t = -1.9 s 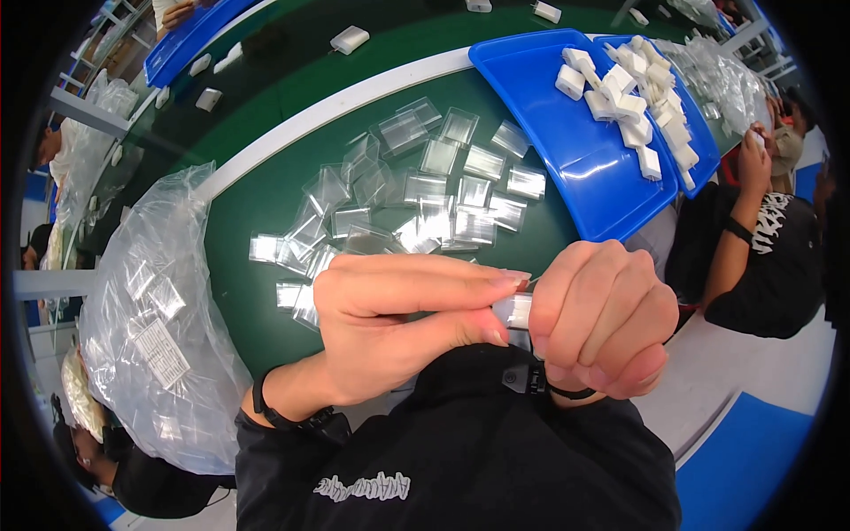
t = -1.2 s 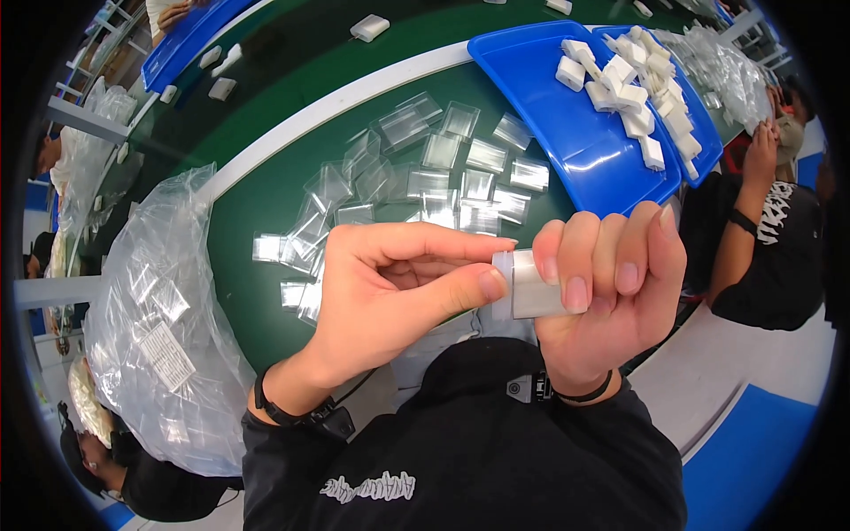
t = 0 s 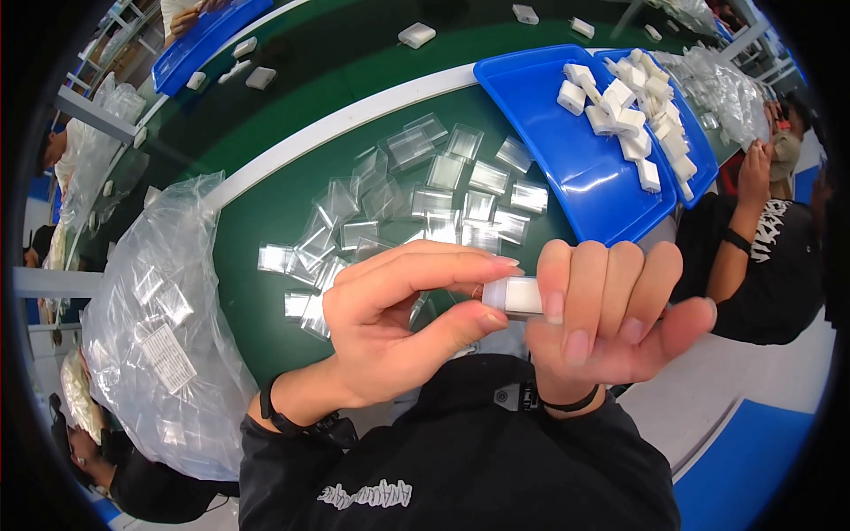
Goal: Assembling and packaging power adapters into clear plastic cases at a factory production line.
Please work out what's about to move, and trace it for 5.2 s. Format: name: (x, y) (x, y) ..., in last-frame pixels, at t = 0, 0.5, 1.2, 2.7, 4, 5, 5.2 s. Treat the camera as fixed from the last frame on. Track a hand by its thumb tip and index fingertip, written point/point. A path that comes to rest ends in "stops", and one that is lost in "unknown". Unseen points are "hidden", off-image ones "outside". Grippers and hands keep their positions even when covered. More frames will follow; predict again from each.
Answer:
white power adapter in clear case: (521, 295) (531, 313) (539, 273) (525, 264) (539, 337) (528, 325) (498, 339)
left hand: (488, 312)/(491, 254) (499, 321)/(510, 290) (505, 316)/(490, 207) (499, 303)/(460, 214) (489, 340)/(492, 289) (491, 343)/(486, 275) (483, 332)/(482, 293)
right hand: (719, 312)/(644, 329) (681, 292)/(624, 336) (642, 182)/(625, 247) (620, 168)/(580, 223) (626, 218)/(579, 234) (716, 277)/(678, 284) (698, 276)/(645, 289)

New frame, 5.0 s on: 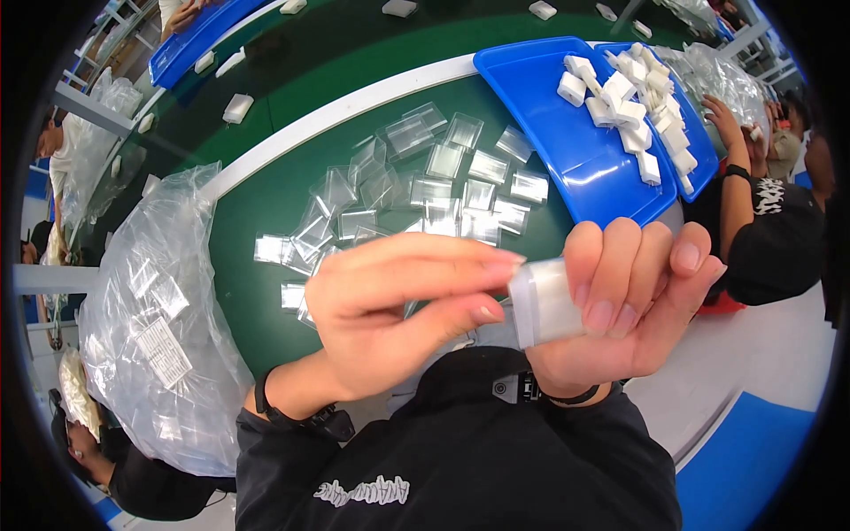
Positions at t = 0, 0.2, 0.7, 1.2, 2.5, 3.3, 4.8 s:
white power adapter in clear case: (547, 301) (532, 315) (543, 274) (530, 261) (391, 76) (511, 1) (511, 1)
white power adapter: (238, 109) (238, 109) (238, 109) (238, 109) (238, 109) (558, 108) (538, 164)
left hand: (498, 330)/(492, 259) (489, 318)/(489, 277) (509, 344)/(497, 221) (501, 330)/(479, 205) (381, 71)/(384, 101) (514, 169)/(508, 107) (444, 183)/(440, 136)
right hand: (725, 262)/(690, 267) (709, 260)/(658, 270) (699, 362)/(669, 260) (524, 339)/(576, 267) (530, 180)/(535, 151) (528, 170)/(534, 139) (519, 224)/(539, 172)

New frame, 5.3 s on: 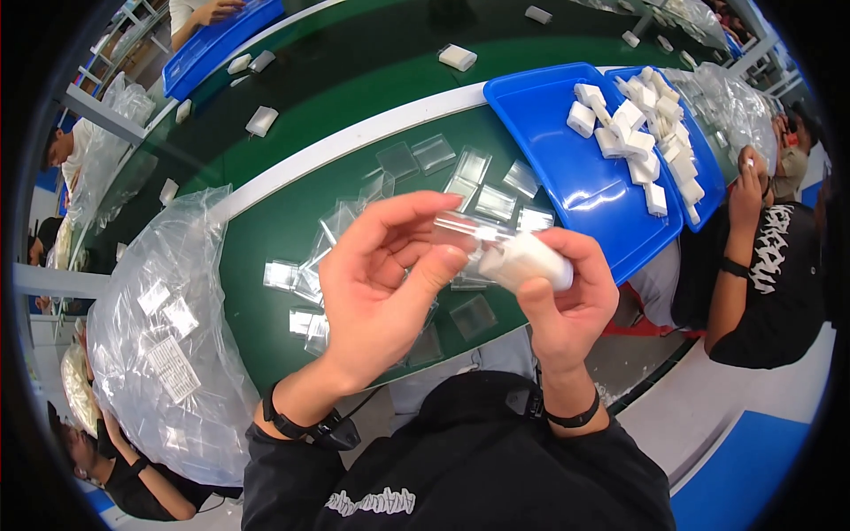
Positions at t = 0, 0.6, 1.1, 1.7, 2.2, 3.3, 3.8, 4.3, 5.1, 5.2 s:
white power adapter: (529, 264) (529, 280) (532, 277) (541, 284) (550, 301) (494, 298) (526, 314) (506, 337) (529, 355) (531, 354)
clear plastic case: (467, 242) (472, 261) (470, 261) (476, 274) (493, 287) (517, 273) (558, 268) (522, 303) (526, 334) (528, 333)
left hand: (459, 257)/(448, 198) (466, 270)/(469, 219) (477, 315)/(449, 268) (481, 358)/(449, 251) (501, 341)/(472, 218) (496, 307)/(492, 222) (518, 286)/(522, 242) (478, 312)/(482, 255) (493, 341)/(505, 310) (495, 342)/(507, 311)
right hand: (515, 279)/(541, 238) (520, 280)/(520, 248) (512, 317)/(545, 263) (524, 325)/(556, 278) (529, 334)/(560, 307) (509, 338)/(563, 261) (536, 305)/(558, 217) (684, 345)/(603, 309) (663, 356)/(609, 379) (658, 359)/(607, 379)

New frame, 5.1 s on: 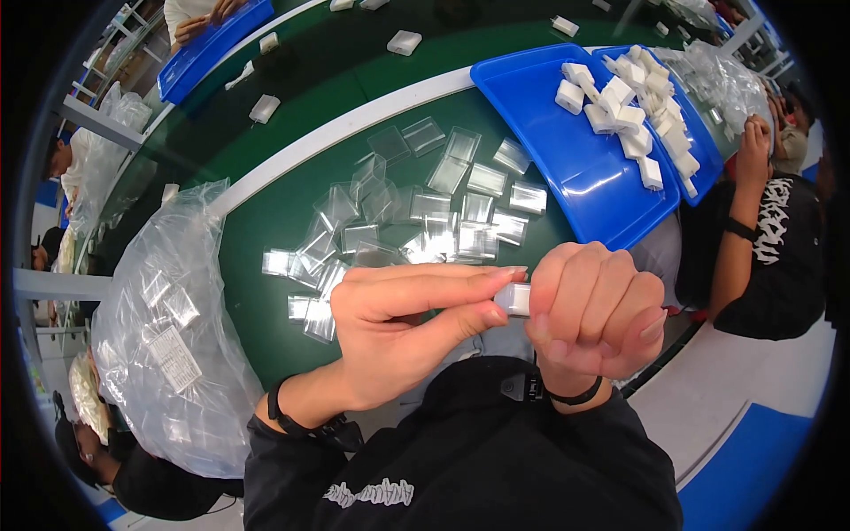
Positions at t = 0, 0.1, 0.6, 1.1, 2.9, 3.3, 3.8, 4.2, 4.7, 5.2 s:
white power adapter: (521, 299) (522, 298) (537, 270) (520, 288) (542, 287) (537, 301) (533, 264) (536, 279) (540, 269) (553, 295)
clear plastic case: (523, 299) (525, 298) (545, 267) (523, 289) (542, 287) (537, 301) (535, 263) (538, 278) (542, 268) (555, 294)
left hand: (491, 310)/(501, 276) (493, 311)/(503, 277) (505, 326)/(517, 266) (500, 299)/(505, 249) (499, 290)/(491, 281) (501, 296)/(493, 289) (498, 295)/(491, 264) (507, 303)/(493, 281) (500, 286)/(498, 265) (515, 303)/(508, 296)
right hand: (667, 314)/(613, 344) (662, 317)/(610, 345) (630, 198)/(600, 220) (692, 321)/(612, 343) (578, 161)/(590, 217) (582, 186)/(588, 242) (560, 147)/(573, 199) (585, 158)/(589, 223) (579, 155)/(589, 210) (606, 168)/(609, 235)

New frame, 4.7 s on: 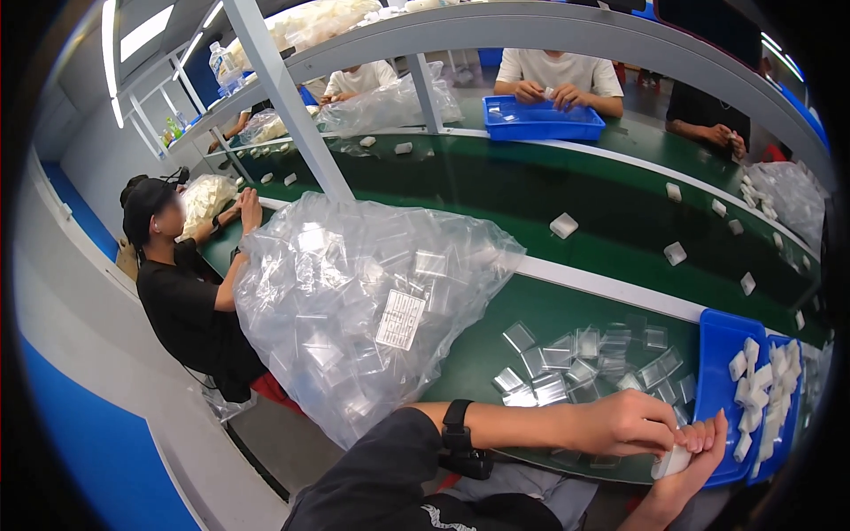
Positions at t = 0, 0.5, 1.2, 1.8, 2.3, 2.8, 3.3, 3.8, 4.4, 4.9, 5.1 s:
white power adapter: (671, 461) (672, 475) (680, 454) (673, 460) (672, 471) (674, 460) (677, 455) (677, 454) (677, 434) (675, 451) (680, 445)
clear plastic case: (672, 461) (673, 475) (682, 454) (675, 460) (674, 472) (676, 460) (679, 455) (679, 454) (681, 433) (679, 449) (683, 443)
left hand: (658, 455)/(668, 443) (663, 465)/(667, 459) (643, 459)/(669, 430) (649, 456)/(662, 430) (647, 459)/(662, 445) (634, 474)/(660, 440) (646, 462)/(668, 431) (636, 473)/(675, 429) (639, 438)/(666, 439) (642, 454)/(661, 432) (647, 450)/(669, 426)
right hand: (725, 411)/(709, 444) (733, 424)/(712, 460) (752, 399)/(721, 442) (743, 405)/(719, 450) (742, 408)/(717, 460) (739, 392)/(716, 442) (742, 399)/(717, 443) (745, 409)/(719, 449) (743, 421)/(720, 413) (737, 410)/(723, 406) (740, 406)/(727, 399)

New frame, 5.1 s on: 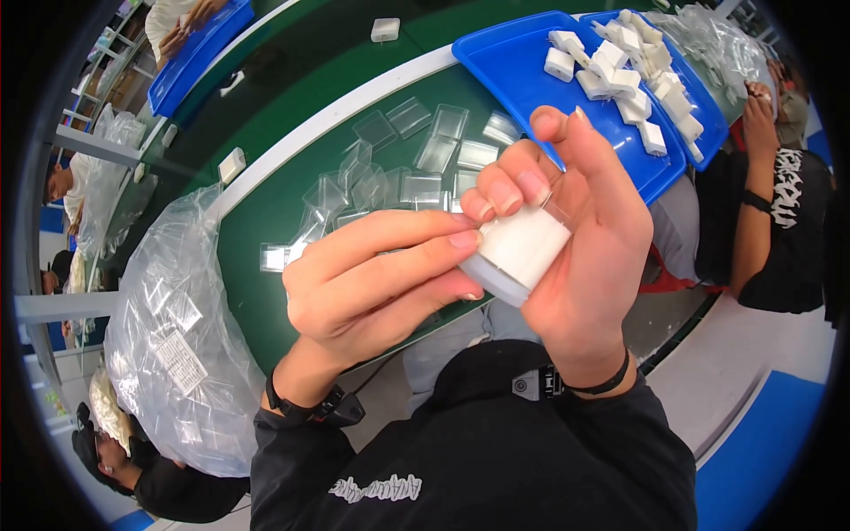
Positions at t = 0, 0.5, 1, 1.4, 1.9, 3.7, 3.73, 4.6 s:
white power adapter: (517, 251) (497, 260) (507, 286) (484, 316) (502, 304) (543, 329) (548, 325) (527, 326)
clear plastic case: (522, 244) (500, 258) (510, 284) (489, 314) (508, 302) (543, 328) (548, 323) (535, 324)
left hand: (474, 287)/(466, 239) (464, 295)/(461, 254) (473, 303)/(461, 278) (452, 338)/(416, 300) (457, 323)/(429, 265) (522, 352)/(498, 302) (525, 349)/(502, 301) (509, 358)/(469, 299)
right hand: (592, 116)/(549, 122) (519, 155)/(507, 166) (578, 158)/(547, 175) (613, 161)/(548, 188) (659, 144)/(570, 167) (576, 349)/(583, 321) (579, 347)/(585, 318) (546, 348)/(568, 325)

